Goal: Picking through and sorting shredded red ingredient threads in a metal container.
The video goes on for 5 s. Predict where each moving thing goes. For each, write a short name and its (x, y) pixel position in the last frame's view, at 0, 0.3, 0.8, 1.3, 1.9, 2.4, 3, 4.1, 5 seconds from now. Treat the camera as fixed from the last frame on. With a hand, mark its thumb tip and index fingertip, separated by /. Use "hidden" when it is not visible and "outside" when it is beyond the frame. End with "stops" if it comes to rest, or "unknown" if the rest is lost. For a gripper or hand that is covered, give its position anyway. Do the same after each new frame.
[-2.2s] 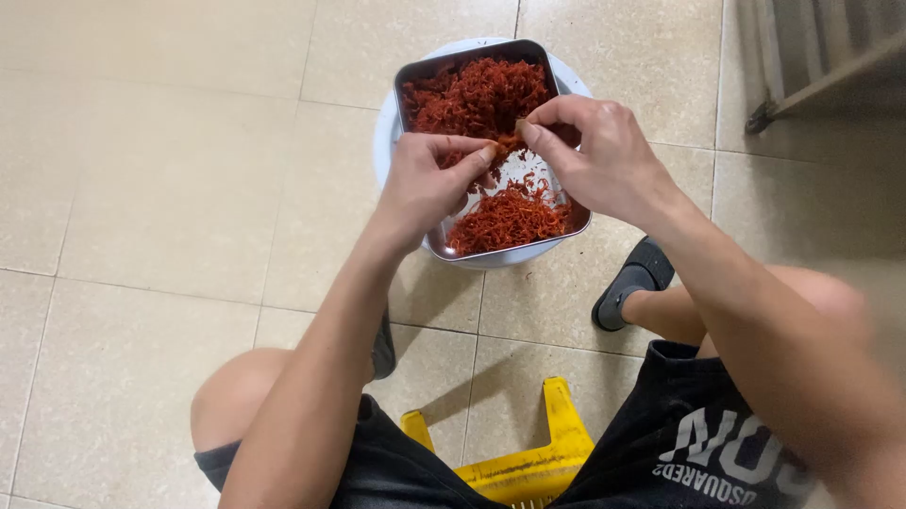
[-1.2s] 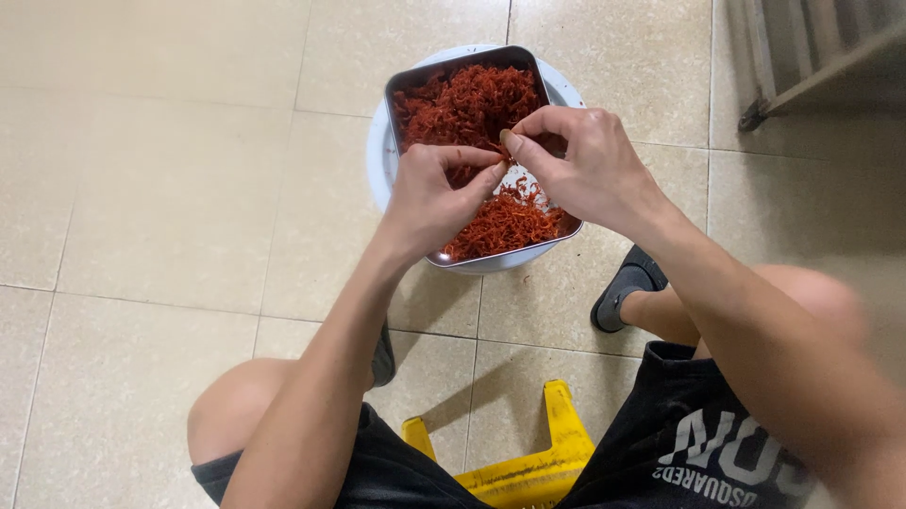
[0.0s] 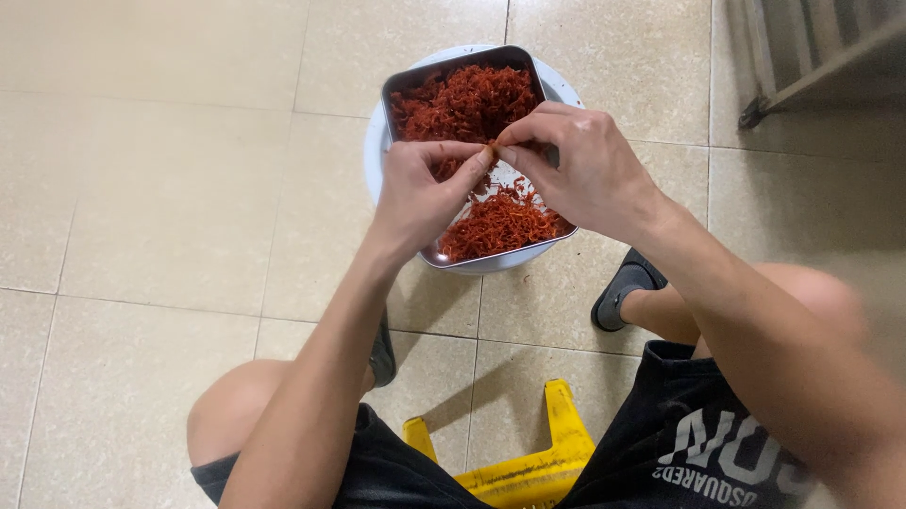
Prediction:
clump of red shredded threads: (493, 147) (491, 145) (492, 144) (489, 145) (494, 188) (473, 190) (448, 193) (501, 144) (496, 149)
left hand: (484, 156)/(490, 150) (485, 154)/(490, 148) (484, 155)/(490, 146) (478, 154)/(483, 148) (481, 188)/(474, 196) (445, 187)/(444, 206) (446, 125)/(476, 167) (478, 146)/(492, 156) (475, 140)/(485, 172)
right hand: (511, 153)/(505, 146) (510, 152)/(508, 144) (508, 153)/(505, 141) (537, 115)/(532, 106) (520, 192)/(525, 178) (512, 194)/(495, 195) (506, 198)/(494, 186) (527, 137)/(511, 125) (521, 144)/(511, 128)

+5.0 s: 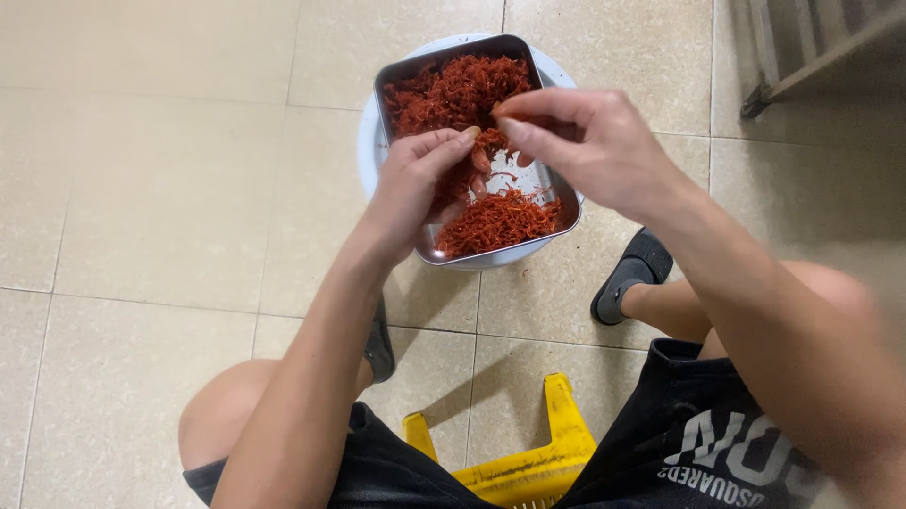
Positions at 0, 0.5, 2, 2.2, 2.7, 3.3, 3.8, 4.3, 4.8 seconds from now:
left hand: (466, 131)/(477, 164) (469, 133)/(481, 170) (469, 136)/(478, 131) (471, 137)/(475, 133) (462, 135)/(467, 134) (465, 132)/(470, 130) (463, 134)/(463, 138) (484, 136)/(472, 145) (493, 155)/(496, 146)
right hand: (513, 135)/(504, 119) (504, 144)/(499, 137) (538, 112)/(520, 98) (508, 133)/(498, 125) (525, 125)/(514, 112) (524, 108)/(518, 110) (542, 90)/(534, 96) (528, 110)/(525, 118) (508, 123)/(506, 129)

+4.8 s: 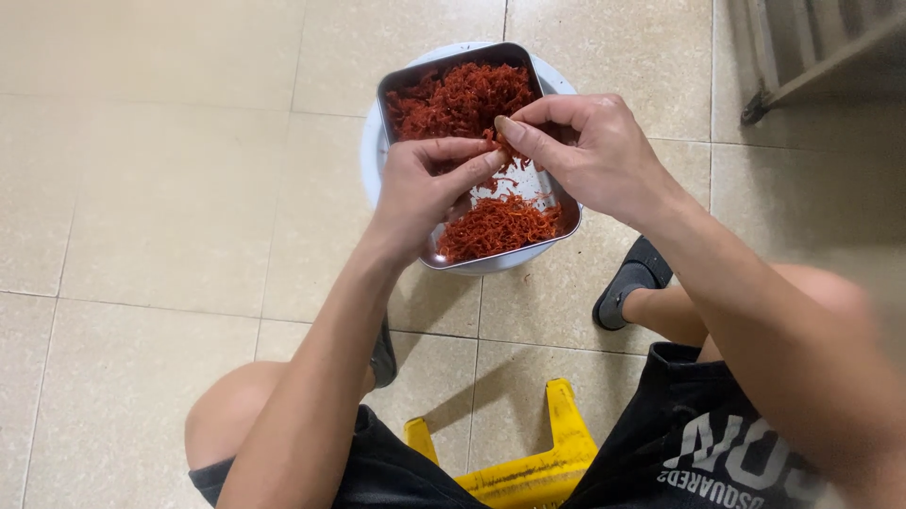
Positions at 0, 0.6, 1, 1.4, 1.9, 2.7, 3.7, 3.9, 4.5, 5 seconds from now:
left hand: (495, 160)/(497, 152) (488, 157)/(491, 153) (489, 157)/(490, 150) (483, 146)/(483, 144) (488, 155)/(491, 151) (476, 143)/(481, 138) (490, 151)/(493, 147) (475, 142)/(476, 139) (492, 151)/(497, 150) (482, 148)/(496, 142)
right hand: (509, 129)/(507, 135) (506, 141)/(507, 142) (504, 139)/(504, 149) (541, 115)/(527, 111) (505, 137)/(507, 140) (499, 141)/(494, 151) (507, 138)/(505, 150) (551, 97)/(532, 104) (539, 110)/(524, 107) (515, 137)/(513, 130)

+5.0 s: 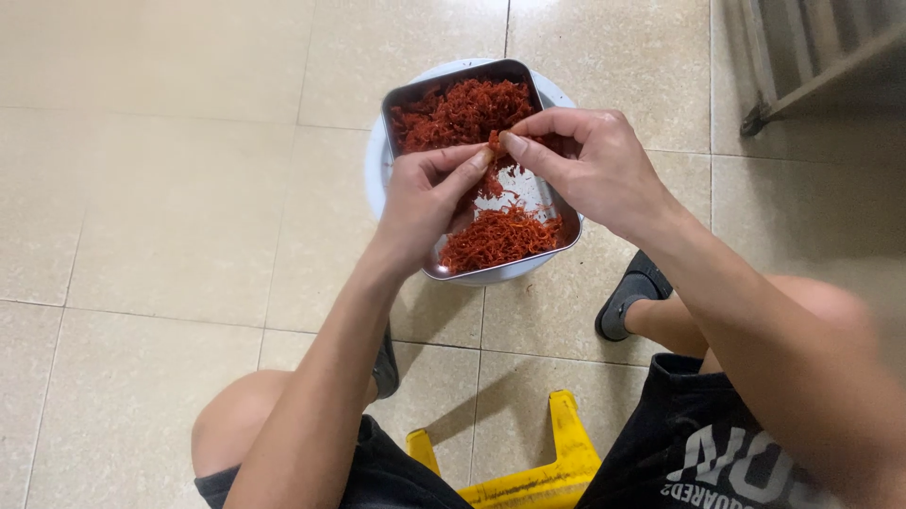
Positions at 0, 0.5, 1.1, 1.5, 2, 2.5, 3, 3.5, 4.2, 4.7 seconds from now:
clump of red shredded threads: (494, 153) (497, 161) (486, 157) (514, 145) (487, 151) (492, 150) stops
left hand: (482, 158)/(496, 151) (494, 165)/(506, 155) (474, 160)/(477, 157) (501, 179)/(501, 161) (474, 156)/(481, 151) (478, 158)/(482, 156) (483, 156)/(491, 154) (483, 156)/(491, 154) (493, 159)/(500, 155) (485, 154)/(492, 152)
right hand: (514, 147)/(512, 140) (505, 149)/(510, 154) (549, 113)/(531, 126) (540, 117)/(523, 125) (547, 124)/(538, 103) (530, 131)/(524, 134) (516, 150)/(511, 141) (535, 122)/(531, 137) (510, 142)/(513, 147) (515, 144)/(517, 145)

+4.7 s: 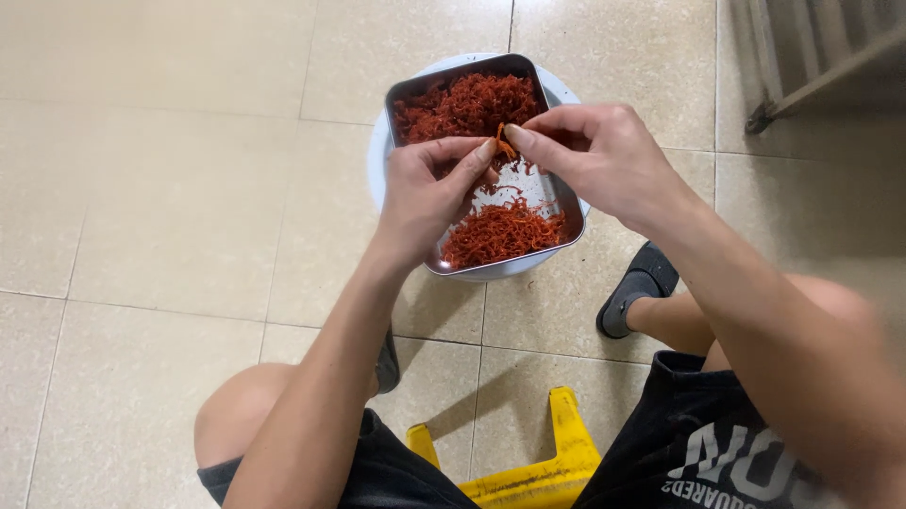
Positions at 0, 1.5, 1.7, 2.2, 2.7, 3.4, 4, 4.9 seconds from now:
clump of red shredded threads: (501, 147) (471, 188) (466, 187) (467, 190) (491, 164) (495, 154) (515, 141) (504, 153)
left hand: (488, 149)/(496, 147) (470, 138)/(499, 142) (459, 128)/(499, 159) (457, 119)/(510, 152) (480, 164)/(489, 156) (495, 173)/(489, 136) (499, 176)/(495, 140) (486, 162)/(495, 159)
right hand: (519, 139)/(521, 139) (506, 177)/(501, 170) (515, 164)/(511, 157) (498, 181)/(497, 168) (543, 128)/(533, 130) (525, 141)/(526, 147) (541, 112)/(533, 123) (544, 109)/(535, 113)

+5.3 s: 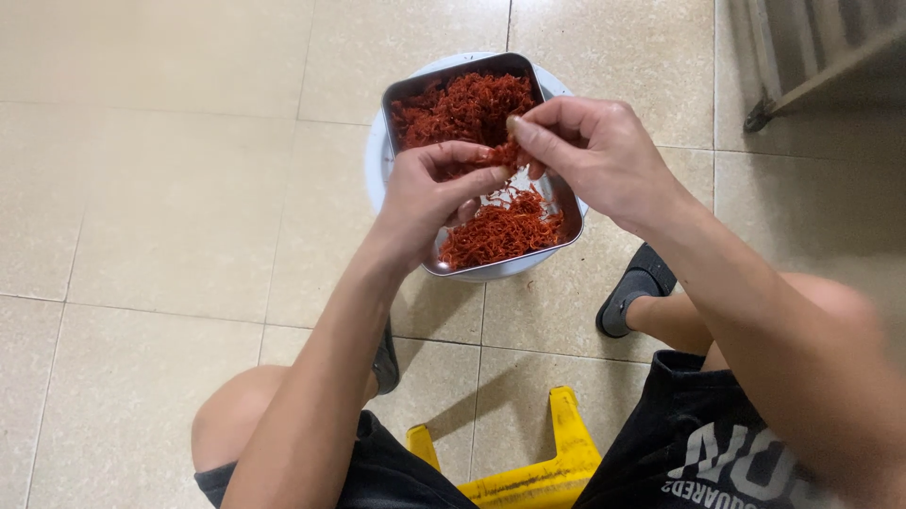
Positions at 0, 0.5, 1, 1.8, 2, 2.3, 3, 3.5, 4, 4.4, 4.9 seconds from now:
clump of red shredded threads: (504, 154) (495, 163) (493, 158) (492, 160) (492, 160) (498, 161) (491, 161) (485, 163) (504, 154) (501, 159) (493, 156)
left hand: (499, 177)/(495, 165) (491, 168)/(493, 164) (486, 163)/(489, 159) (485, 166)/(489, 160) (484, 163)/(489, 161) (491, 170)/(494, 165) (487, 166)/(492, 162) (484, 168)/(485, 166) (491, 176)/(499, 162) (491, 173)/(494, 163) (485, 164)/(487, 158)
right hand: (523, 133)/(515, 142) (508, 154)/(511, 153) (508, 152)/(511, 151) (519, 143)/(516, 155) (536, 121)/(527, 133) (512, 145)/(515, 155) (505, 153)/(503, 162) (563, 113)/(544, 88) (522, 132)/(514, 133) (514, 143)/(514, 152) (506, 153)/(509, 154)

